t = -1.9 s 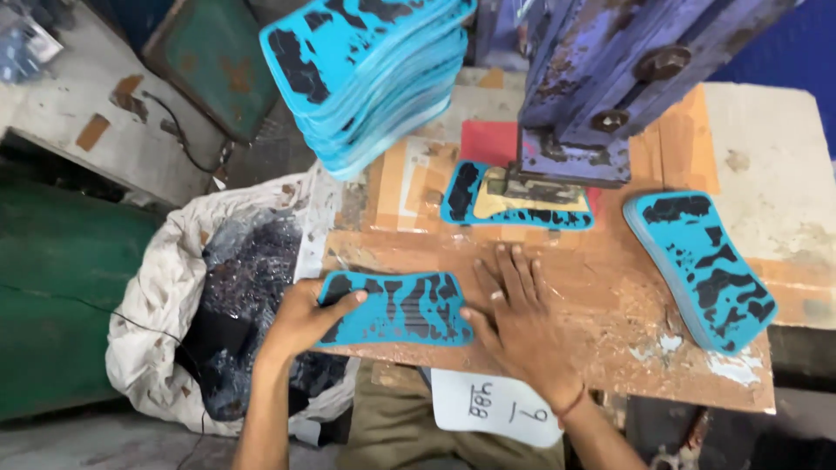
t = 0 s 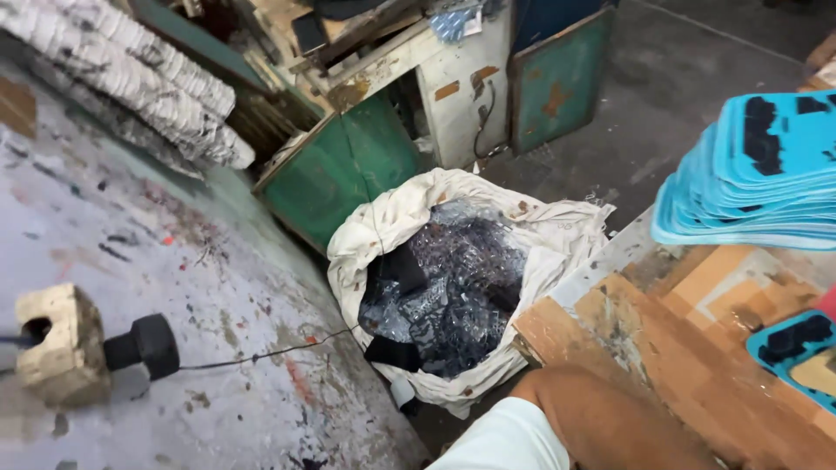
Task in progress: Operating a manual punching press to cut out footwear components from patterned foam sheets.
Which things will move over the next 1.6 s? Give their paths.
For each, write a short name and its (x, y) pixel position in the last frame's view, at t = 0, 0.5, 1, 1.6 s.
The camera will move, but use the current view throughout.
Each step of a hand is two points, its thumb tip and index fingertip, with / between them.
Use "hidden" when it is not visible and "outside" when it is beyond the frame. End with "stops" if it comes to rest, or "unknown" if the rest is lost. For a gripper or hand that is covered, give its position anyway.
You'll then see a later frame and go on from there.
blue and black foam piece: (802, 358) (802, 358) outside (539, 377)

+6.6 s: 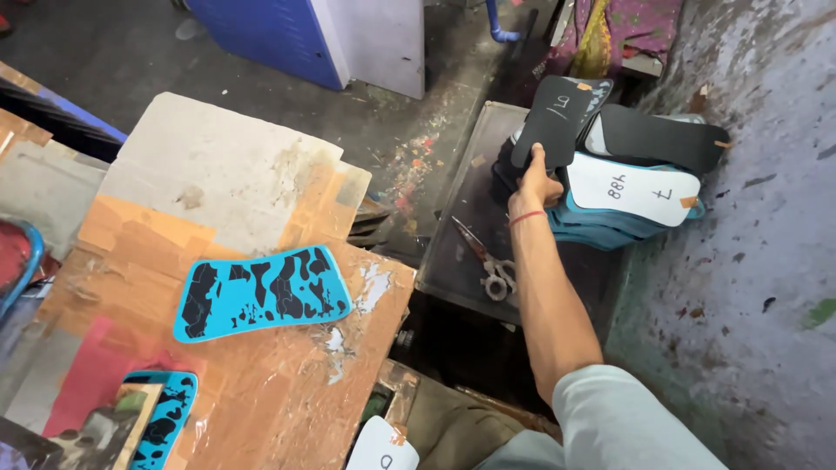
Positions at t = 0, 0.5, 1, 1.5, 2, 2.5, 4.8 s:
black foam stack marked 5: (562, 120) (561, 126) (493, 194) (341, 411) outside (310, 397) (63, 208)
grey and black patterned foam stack: hidden hidden hidden (487, 212) (487, 212) (487, 212) (538, 148)
right hand: (535, 142)/(536, 167) (539, 148)/(535, 163) (508, 241)/(494, 223) (427, 438)/(414, 410) (311, 464)/(254, 425) (403, 350)/(371, 317) (520, 164)/(527, 189)

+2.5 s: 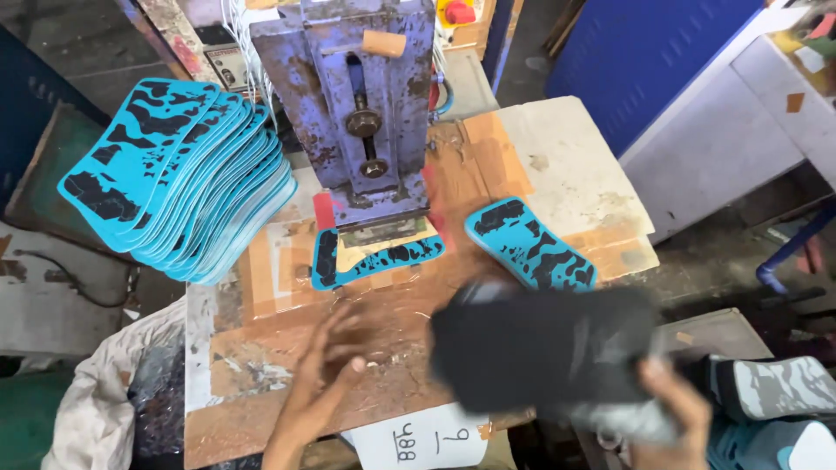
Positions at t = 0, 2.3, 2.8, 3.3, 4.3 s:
black foam stack marked 5: (549, 352) (508, 133) stops
grey and black patterned foam stack: (773, 386) (773, 402) (788, 409) (779, 341) (571, 185)
right hand: (627, 396)/(602, 356) (739, 396)/(718, 420) (744, 407)/(735, 435) (797, 360)/(789, 359) (496, 286)/(536, 215)

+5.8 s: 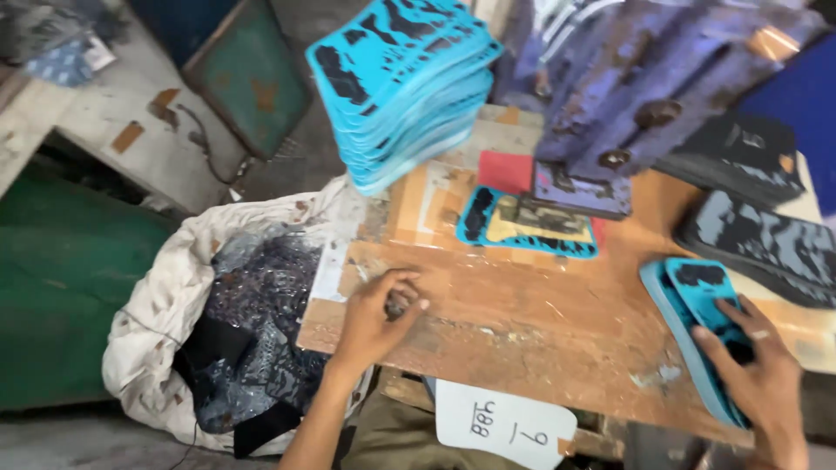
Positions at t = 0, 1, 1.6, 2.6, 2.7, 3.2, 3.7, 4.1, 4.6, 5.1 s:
blue and black foam piece: (526, 230) (526, 230) (534, 229) (403, 295) (401, 298) (403, 283) (409, 65) stops
blue and black foam piece: (712, 326) (549, 313) (541, 312) (523, 232) (523, 232) (523, 232) (523, 232) (523, 232) (535, 226) (386, 304)
blue and black foam piece: hidden (711, 344) (711, 344) (711, 344) (711, 344) (711, 344) (697, 318) (704, 326) (541, 307) (542, 257)
left hand: (423, 300)/(417, 273) (426, 106)/(413, 15) (484, 216)/(466, 218) (363, 302)/(365, 296) (362, 302)/(364, 297) (364, 285)/(363, 282) (355, 97)/(301, 36) (422, 292)/(417, 261) (478, 214)/(461, 210) (347, 296)/(352, 287)
right hand: (701, 332)/(725, 309) (522, 336)/(533, 323) (506, 336)/(518, 319) (475, 322)/(490, 279) (481, 350)/(495, 308) (493, 359)/(506, 321) (678, 347)/(721, 326) (665, 349)/(670, 352) (516, 333)/(530, 324) (478, 326)/(498, 269)

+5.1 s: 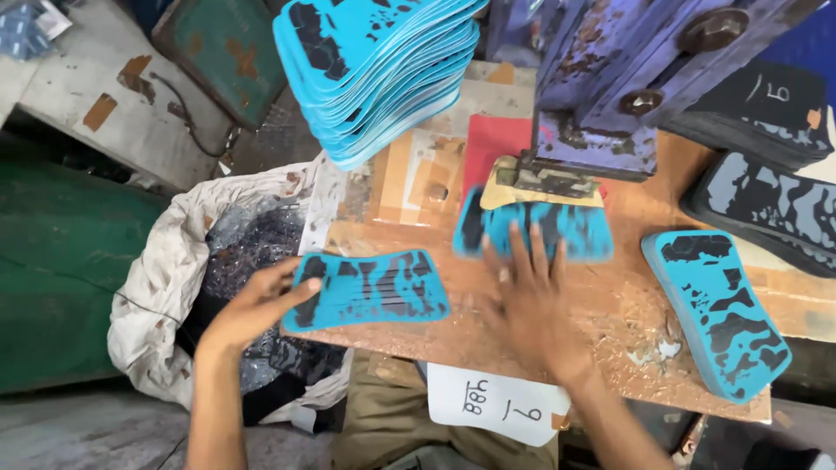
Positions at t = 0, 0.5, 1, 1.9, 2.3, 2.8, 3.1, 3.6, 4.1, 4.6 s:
blue and black foam piece: (366, 289) (394, 298) (395, 292) (356, 14) stops
blue and black foam piece: (533, 226) (517, 203) (517, 203) (517, 203) (517, 203) (519, 219) (356, 285) (393, 293) (396, 286) (379, 245)
blue and black foam piece: (720, 311) (720, 311) (720, 311) (707, 290) (546, 293) (537, 290) (525, 225) (515, 206) stops
left hand: (325, 282)/(330, 272) (357, 287)/(350, 294) (358, 288)/(348, 300) (396, 258)/(388, 234) (422, 243)/(398, 197) (459, 219)/(447, 216) (321, 291)/(324, 277) (358, 288)/(356, 293) (356, 284)/(356, 284) (333, 244)/(332, 237)
right hand: (468, 303)/(486, 241) (462, 283)/(480, 232) (495, 337)/(510, 297) (702, 306)/(719, 293) (515, 325)/(531, 300) (486, 337)/(505, 298) (464, 300)/(484, 239) (451, 272)/(471, 220) (486, 339)/(498, 295) (552, 336)/(577, 302)

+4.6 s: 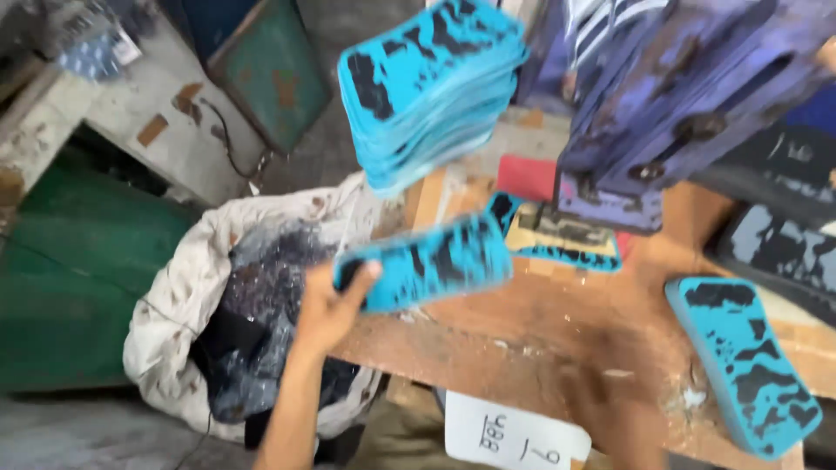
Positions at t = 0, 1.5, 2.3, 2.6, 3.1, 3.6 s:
blue and black foam piece: (422, 264) (441, 71) (441, 71) (441, 71) (441, 71) hidden
blue and black foam piece: (553, 240) (505, 274) (429, 316) (427, 319) (416, 161) (431, 50)
blue and black foam piece: (745, 363) (566, 328) (551, 238) stops
blue and black foam piece: hidden (744, 359) (744, 359) (744, 359) (744, 359) (733, 341)
left hand: (376, 261)/(375, 255) (450, 271)/(444, 261) (395, 307)/(392, 308) (392, 309)/(374, 322) (372, 172)/(369, 174) (390, 205)/(382, 183)
right hand: (576, 376)/(603, 344) (490, 378)/(519, 324) (492, 318)/(511, 268) (516, 367)/(532, 323) (535, 365)/(549, 332) (713, 357)/(744, 339)

